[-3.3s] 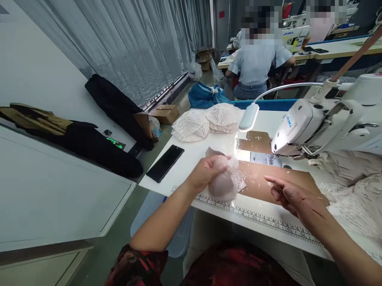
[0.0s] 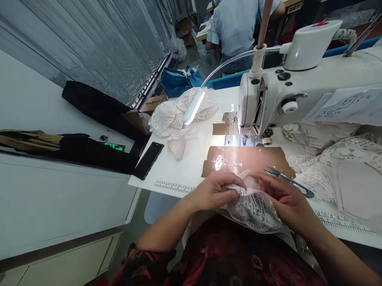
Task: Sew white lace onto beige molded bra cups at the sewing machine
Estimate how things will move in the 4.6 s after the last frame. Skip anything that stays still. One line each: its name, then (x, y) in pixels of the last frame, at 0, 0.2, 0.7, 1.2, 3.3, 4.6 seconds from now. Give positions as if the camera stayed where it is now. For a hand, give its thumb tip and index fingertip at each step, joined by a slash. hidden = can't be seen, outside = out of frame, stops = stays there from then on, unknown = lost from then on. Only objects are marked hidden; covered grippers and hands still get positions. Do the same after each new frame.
beige bra cup with white lace: (254, 207) (251, 201) (232, 187) (225, 172) (191, 136) (227, 148)
dark metal thread snips: (291, 182) (291, 182) (291, 182) (291, 182) (280, 178) (293, 171)
left hand: (243, 194)/(245, 190) (246, 183)/(244, 186) (208, 156)/(220, 167) (221, 200)/(217, 196) (193, 133)/(192, 137) (240, 148)/(245, 149)
right hand: (255, 191)/(247, 175) (262, 185)/(247, 188) (250, 178)/(248, 186) (242, 167)/(241, 169) (265, 175)/(267, 177) (255, 153)/(243, 146)

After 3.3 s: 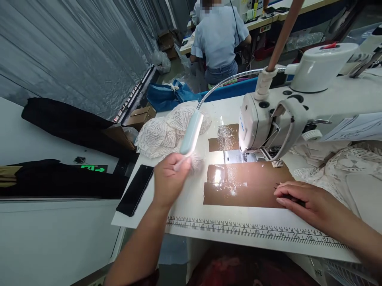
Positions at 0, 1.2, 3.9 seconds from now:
beige bra cup with white lace: (191, 162) (229, 166) hidden
dark metal thread snips: (294, 199) (307, 193) (307, 193)
left hand: (193, 158)/(192, 162) (244, 166)/(249, 165) (197, 195)/(189, 176)
right hand: (279, 199)/(280, 200) (261, 171)/(246, 163) unknown

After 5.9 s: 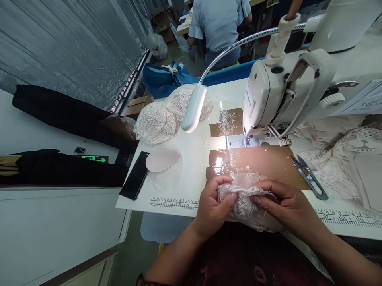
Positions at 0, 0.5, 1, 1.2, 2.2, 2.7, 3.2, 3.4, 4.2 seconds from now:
beige bra cup with white lace: (249, 203) (250, 207) (253, 210) (255, 213) (249, 213) (246, 213) (248, 211) (251, 211) (229, 151)
left hand: (235, 193)/(230, 181) (221, 185)/(227, 193) (232, 189)/(222, 195) (247, 208)/(243, 181) (222, 214)/(216, 209) (248, 223)/(244, 209) (248, 198)/(246, 202) (252, 195)/(247, 201) (247, 160)/(246, 165)
right hand: (252, 197)/(250, 198) (254, 201)/(255, 209) (252, 198)/(257, 206) (252, 197)/(255, 203) unknown

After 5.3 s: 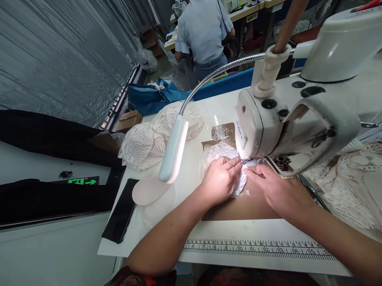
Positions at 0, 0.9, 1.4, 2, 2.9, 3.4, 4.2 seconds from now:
beige bra cup with white lace: (226, 168) (236, 220) (237, 217) (244, 208) (231, 190) (229, 189) (228, 188)
left hand: (238, 175)/(243, 164) (227, 192)/(235, 177) (230, 188)/(215, 185) (247, 200)/(252, 186) (233, 184)/(240, 164) (241, 191)/(238, 193) (242, 199)/(252, 194)
right hand: (268, 178)/(246, 169) (263, 197)/(249, 191) (258, 197)/(250, 196) (268, 185)/(252, 176) (264, 182)/(250, 174) (267, 189)/(254, 183) (272, 200)/(258, 198)

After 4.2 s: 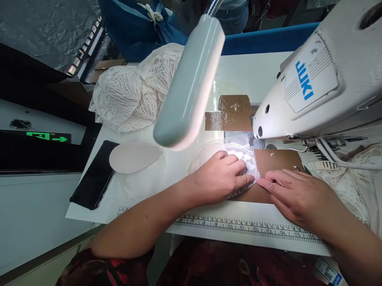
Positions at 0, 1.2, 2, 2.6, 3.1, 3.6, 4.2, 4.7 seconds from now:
beige bra cup with white lace: (227, 168) (225, 167) (223, 144) (221, 137) (223, 139) (231, 169) (230, 164) (229, 151)
left hand: (243, 182)/(252, 178) (240, 181)/(251, 166) (235, 156)/(248, 145) (235, 150)/(247, 146) (236, 152)/(238, 144) (245, 166)/(244, 159) (244, 165)/(249, 151) (241, 159)/(249, 151)
right hand: (275, 187)/(260, 183) (272, 183)/(258, 179) (269, 165)/(254, 155) (265, 161)/(249, 150) (267, 163)/(251, 151) (270, 163)/(254, 154) (259, 164)/(247, 152) (260, 165)/(246, 154)

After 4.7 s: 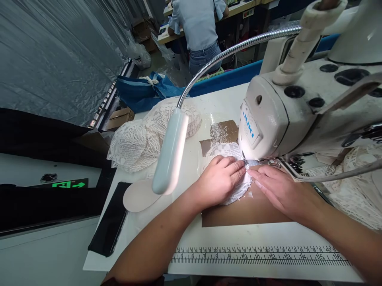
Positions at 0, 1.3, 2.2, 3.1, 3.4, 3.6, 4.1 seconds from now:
beige bra cup with white lace: (229, 172) (225, 167) (223, 166) (225, 167) (225, 167) (224, 166) (223, 162)
left hand: (239, 179)/(246, 170) (246, 189)/(248, 173) (243, 187)/(243, 189) (248, 204)/(249, 190) (248, 186)/(249, 174) (246, 186)/(247, 173) (243, 180)/(242, 167)
right hand: (260, 182)/(245, 172) (263, 180)/(247, 170) (254, 182)/(247, 180) (264, 188)/(248, 181) (267, 189)/(248, 181) (267, 187)/(248, 179) (266, 180)/(248, 169)

